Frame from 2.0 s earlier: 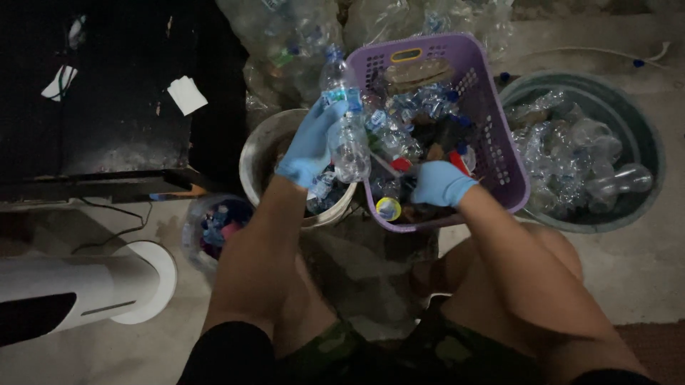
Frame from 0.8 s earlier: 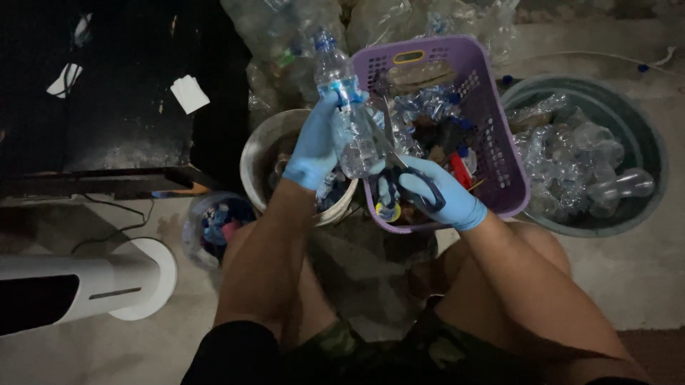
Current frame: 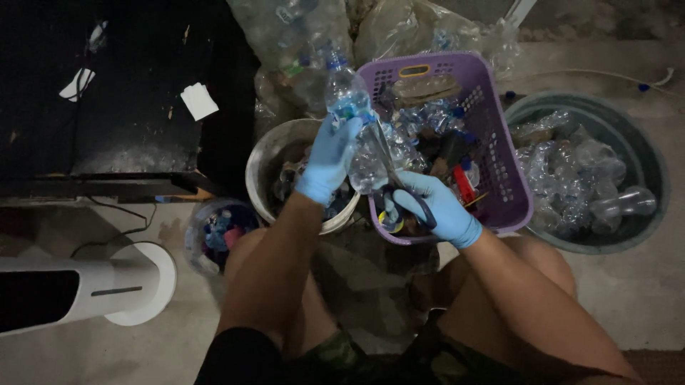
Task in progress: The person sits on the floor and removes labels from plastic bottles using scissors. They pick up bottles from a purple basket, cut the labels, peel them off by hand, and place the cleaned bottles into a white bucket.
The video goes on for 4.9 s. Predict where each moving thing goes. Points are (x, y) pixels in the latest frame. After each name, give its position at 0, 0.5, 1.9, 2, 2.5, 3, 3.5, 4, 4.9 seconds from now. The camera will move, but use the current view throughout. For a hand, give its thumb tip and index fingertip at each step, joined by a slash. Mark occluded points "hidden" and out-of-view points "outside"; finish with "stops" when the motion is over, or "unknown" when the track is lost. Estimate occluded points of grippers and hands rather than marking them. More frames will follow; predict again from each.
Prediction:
clear plastic water bottle: (355, 124) (351, 119) (339, 121) (354, 127) (382, 130) (382, 131) (386, 127) (390, 137) (385, 135)
dark-handled scissors: (394, 179) (394, 177) (391, 226) stops
blue bottle label: (350, 108) (347, 106) (337, 105) (353, 112) (382, 131) (380, 130) (385, 126) (384, 136) (374, 128)
left hand: (364, 120)/(355, 102) (365, 126)/(351, 97) (343, 109)/(339, 100) (354, 115)/(349, 103) (388, 147)/(364, 129) (368, 136)/(362, 138) (370, 133)/(356, 128) (363, 135)/(362, 134) (359, 136)/(353, 130)
right hand: (386, 195)/(379, 186) (388, 195)/(385, 195) (387, 198)/(393, 186) (383, 171)/(392, 139) (368, 180)/(405, 118) (365, 181)/(398, 116) (377, 177)/(407, 111) (385, 163)/(413, 114) (387, 168)/(405, 114)

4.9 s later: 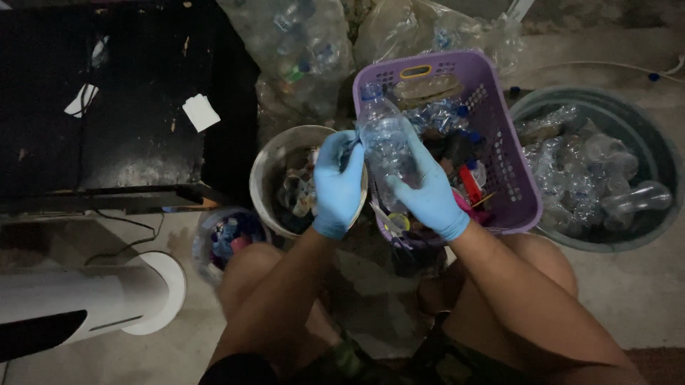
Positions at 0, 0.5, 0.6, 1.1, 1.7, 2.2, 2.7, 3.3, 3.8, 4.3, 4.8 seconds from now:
clear plastic water bottle: (386, 143) (394, 148) (394, 144) (389, 146) (392, 147) (390, 147) (395, 149) (396, 152) (408, 134) (383, 148) (367, 166)
blue bottle label: (375, 137) (372, 143) (369, 141) (369, 143) (366, 140) (365, 148) (363, 140) (363, 141) (323, 161) hidden hidden
left hand: (360, 144)/(353, 139) (357, 143)/(358, 142) (357, 141)/(358, 140) (374, 150)/(364, 141) (367, 147)/(364, 139) (363, 146)/(360, 141) (366, 141)/(357, 131) (368, 144)/(364, 135) (319, 154)/(319, 156) (327, 218)/(328, 211) (352, 149)/(360, 121)
right hand: (389, 177)/(406, 122) (377, 177)/(414, 118) (386, 170)/(417, 115) (387, 172)/(409, 121) (391, 174)/(408, 121) (386, 172)/(412, 118) (387, 175)/(415, 118) (388, 182)/(409, 122) (405, 162)/(427, 108) (378, 168)/(397, 115) (363, 175)/(357, 163)

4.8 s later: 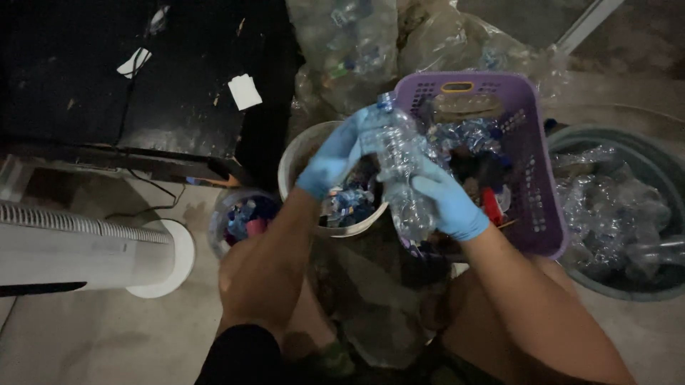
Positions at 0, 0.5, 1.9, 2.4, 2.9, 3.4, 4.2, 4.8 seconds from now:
clear plastic water bottle: (404, 169) (392, 206) (408, 178) (386, 180) (390, 171) (405, 163) (632, 177) (651, 212)
left hand: (390, 150)/(402, 125) (372, 162)/(412, 143) (402, 129)/(413, 126) (408, 148)/(410, 136) (399, 140)/(399, 134) (415, 129)/(406, 118) (392, 183)/(378, 153) (408, 181)/(385, 149)
right hand: (400, 176)/(395, 164) (372, 199)/(366, 205) (400, 196)/(389, 189) (374, 202)/(363, 198) (377, 183)/(385, 185) (389, 189)/(389, 181) (611, 176)/(608, 178) (610, 206)/(644, 214)

